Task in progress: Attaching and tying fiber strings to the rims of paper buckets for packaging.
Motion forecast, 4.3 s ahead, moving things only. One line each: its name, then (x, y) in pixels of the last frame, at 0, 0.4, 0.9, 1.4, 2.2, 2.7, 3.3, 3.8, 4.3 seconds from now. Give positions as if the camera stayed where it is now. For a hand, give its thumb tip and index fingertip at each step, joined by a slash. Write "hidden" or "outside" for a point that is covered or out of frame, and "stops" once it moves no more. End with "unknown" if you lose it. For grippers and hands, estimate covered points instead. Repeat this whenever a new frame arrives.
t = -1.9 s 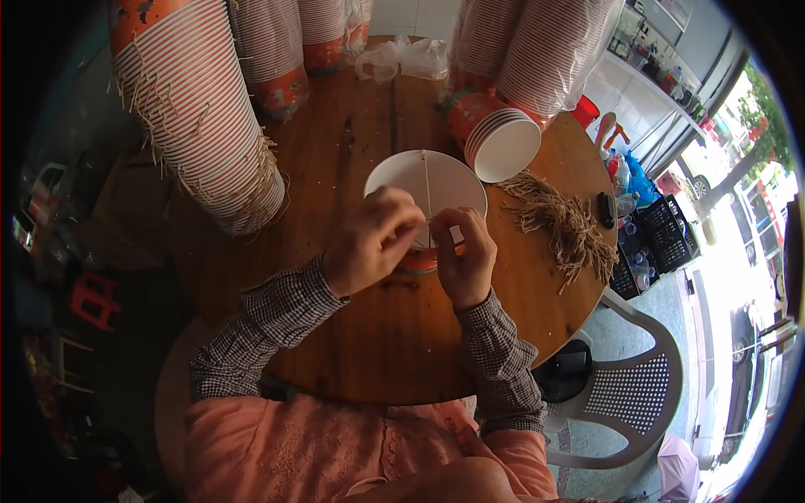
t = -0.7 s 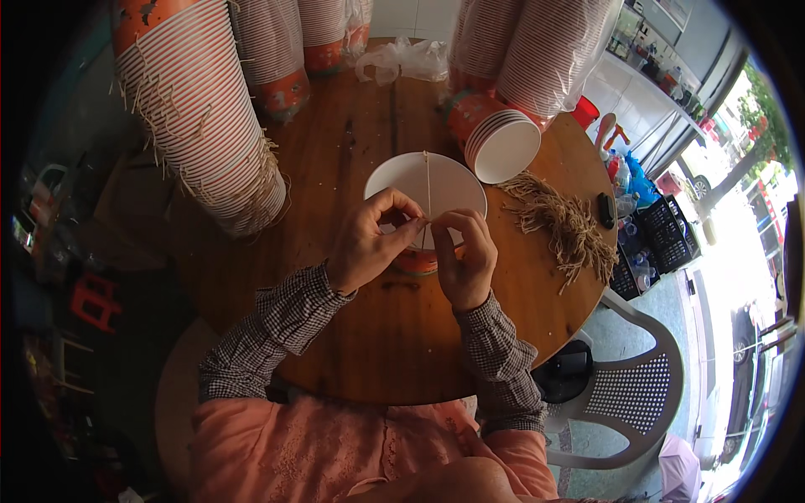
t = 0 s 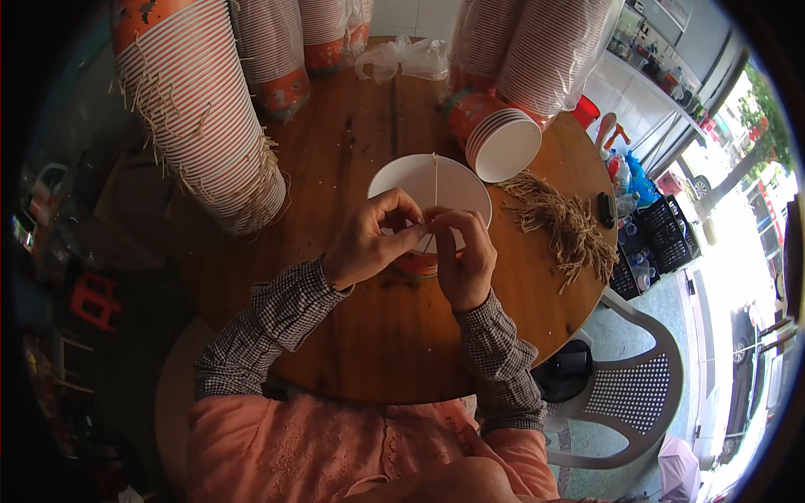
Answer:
orange paper bucket: (430, 204) (429, 209) (425, 210) (429, 210) (432, 213) (427, 227) (433, 225) (435, 228) (431, 218)
tan fiber string: (435, 196) (439, 199) (441, 195) (450, 191) (450, 193) (443, 194) (451, 200) (458, 208) (451, 201)
left hand: (423, 227)/(420, 221) (409, 226)/(407, 221) (400, 239)/(400, 232) (401, 262)/(402, 255) (405, 253)/(406, 248) (409, 253)/(408, 249) (415, 250)/(415, 244) (420, 242)/(418, 240) (420, 235)/(421, 226)
right hand: (442, 223)/(442, 218) (436, 225)/(435, 221) (423, 229)/(417, 235) (422, 228)/(419, 232) (424, 224)/(420, 232) (422, 229)/(418, 238) (435, 241)/(432, 243) (439, 251)/(437, 245) (433, 239)/(433, 235)

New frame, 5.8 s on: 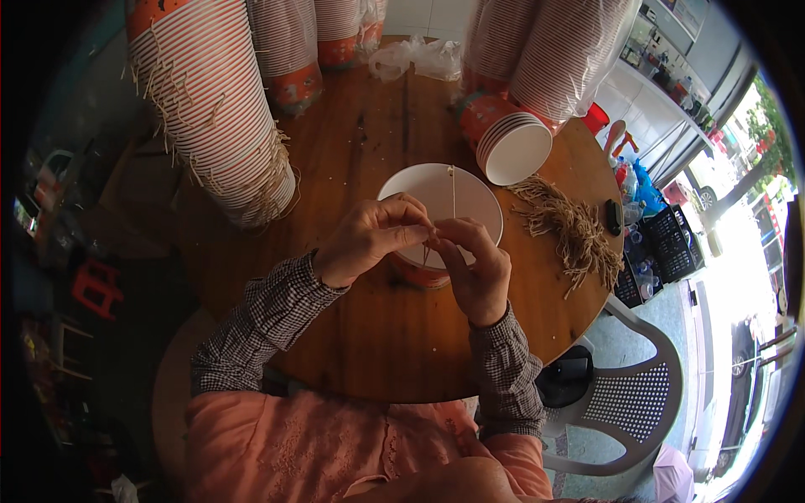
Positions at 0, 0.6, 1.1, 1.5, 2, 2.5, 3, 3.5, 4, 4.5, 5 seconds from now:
orange paper bucket: (438, 215) (437, 214) (439, 215) (440, 220) (438, 229) (428, 218) (403, 19) outside outside outside outside
tan fiber string: (454, 201) (455, 204) (462, 202) (464, 206) (491, 242) hidden hidden hidden hidden hidden hidden
left hand: (426, 234)/(434, 234) (427, 254)/(429, 249) (419, 268)/(419, 265) (446, 254)/(445, 235) (422, 273)/(415, 271) (428, 266)/(424, 259) outside unknown
right hand: (440, 242)/(440, 229) (452, 237)/(452, 232) (463, 230)/(464, 224) (458, 237)/(460, 228) (516, 218)/(522, 210) (441, 304)/(445, 294) (451, 301)/(448, 294) (449, 308)/(448, 298) (447, 311)/(445, 301) (451, 311)/(450, 303) (508, 236)/(508, 229)

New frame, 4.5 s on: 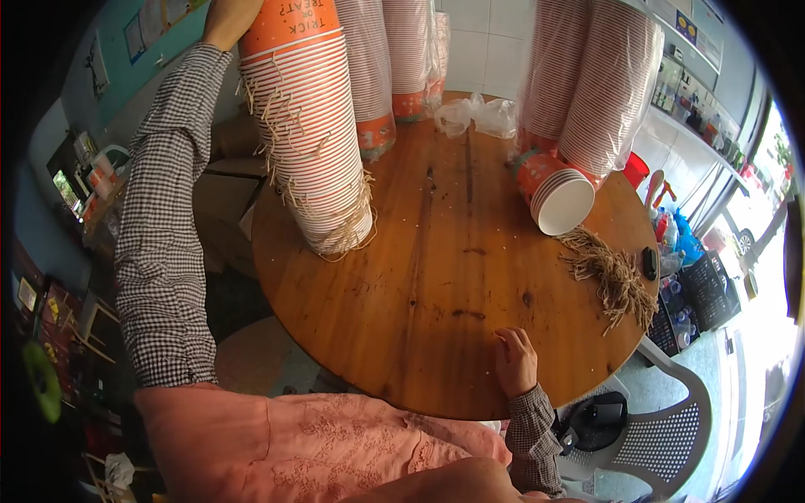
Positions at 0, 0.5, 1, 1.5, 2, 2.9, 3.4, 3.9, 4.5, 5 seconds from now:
orange paper bucket: (565, 205) (565, 205) (563, 208) (534, 201) (533, 207) (447, 214) (459, 226) (504, 223) stops
tan fiber string: hidden hidden hidden hidden hidden hidden hidden (529, 262) (510, 267) (499, 264)
short stack of orange paper buckets: (551, 189) (551, 189) (548, 181) (526, 167) (516, 167) (533, 188) stops
bundle of tan fiber strings: (611, 275) (611, 275) (611, 275) (611, 275) (611, 275) (611, 275) (611, 265) (558, 251) stops
left hand: outside (434, 186)/(443, 168) (495, 257)/(498, 251) (497, 227)/(494, 206) (501, 224)/(501, 201) (403, 215)/(400, 194) (418, 232)/(423, 209) (455, 279)/(449, 264) (454, 277)/(453, 271) (468, 291)/(469, 281)
right hand: (502, 340)/(502, 332) (554, 278)/(555, 272) (586, 208)/(596, 207) (564, 220)/(572, 224) (563, 232)/(575, 215) (584, 266)/(586, 262) (583, 263)/(584, 255) (492, 266)/(491, 258) (468, 280)/(468, 274) (528, 257)/(528, 254)

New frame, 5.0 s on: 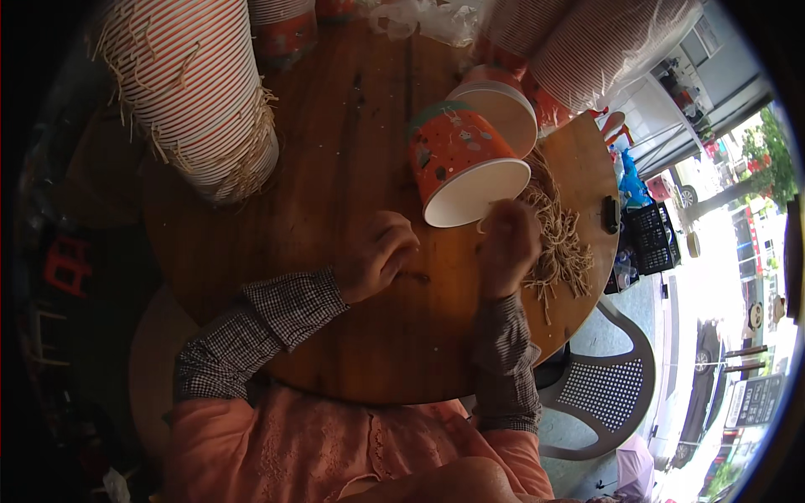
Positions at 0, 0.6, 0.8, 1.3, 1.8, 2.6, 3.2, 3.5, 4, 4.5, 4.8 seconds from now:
orange paper bucket: (464, 166) (391, 158) (391, 150) (412, 157) (413, 158) (421, 153) (367, 141) (376, 140) (367, 145) (359, 139) (382, 148)
tan fiber string: (453, 220) (435, 210) (429, 207) (432, 210) (435, 210) (457, 222) (473, 232) (455, 213) (487, 222) (486, 226) (502, 228)
bundle of tan fiber strings: (555, 234) (555, 234) (555, 234) (555, 234) (555, 234) (555, 234) (539, 236) (532, 217) (564, 227) stops
left hand: (410, 250)/(412, 241) (433, 228)/(429, 186) (422, 224)/(423, 193) (416, 231)/(417, 214) (411, 237)/(421, 210) (418, 209)/(421, 205) (428, 203)/(428, 201) (414, 204)/(411, 206) (415, 207)/(416, 204) (423, 202)/(431, 195) (434, 229)/(439, 222)
right hand: (492, 212)/(493, 207) (458, 207)/(454, 206) (445, 210)/(439, 209) (444, 217)/(443, 210) (444, 217)/(444, 212) (430, 221)/(440, 205) (439, 245)/(429, 224) (508, 219)/(500, 207) (436, 234)/(433, 209) (446, 235)/(444, 229) (451, 226)/(451, 222)

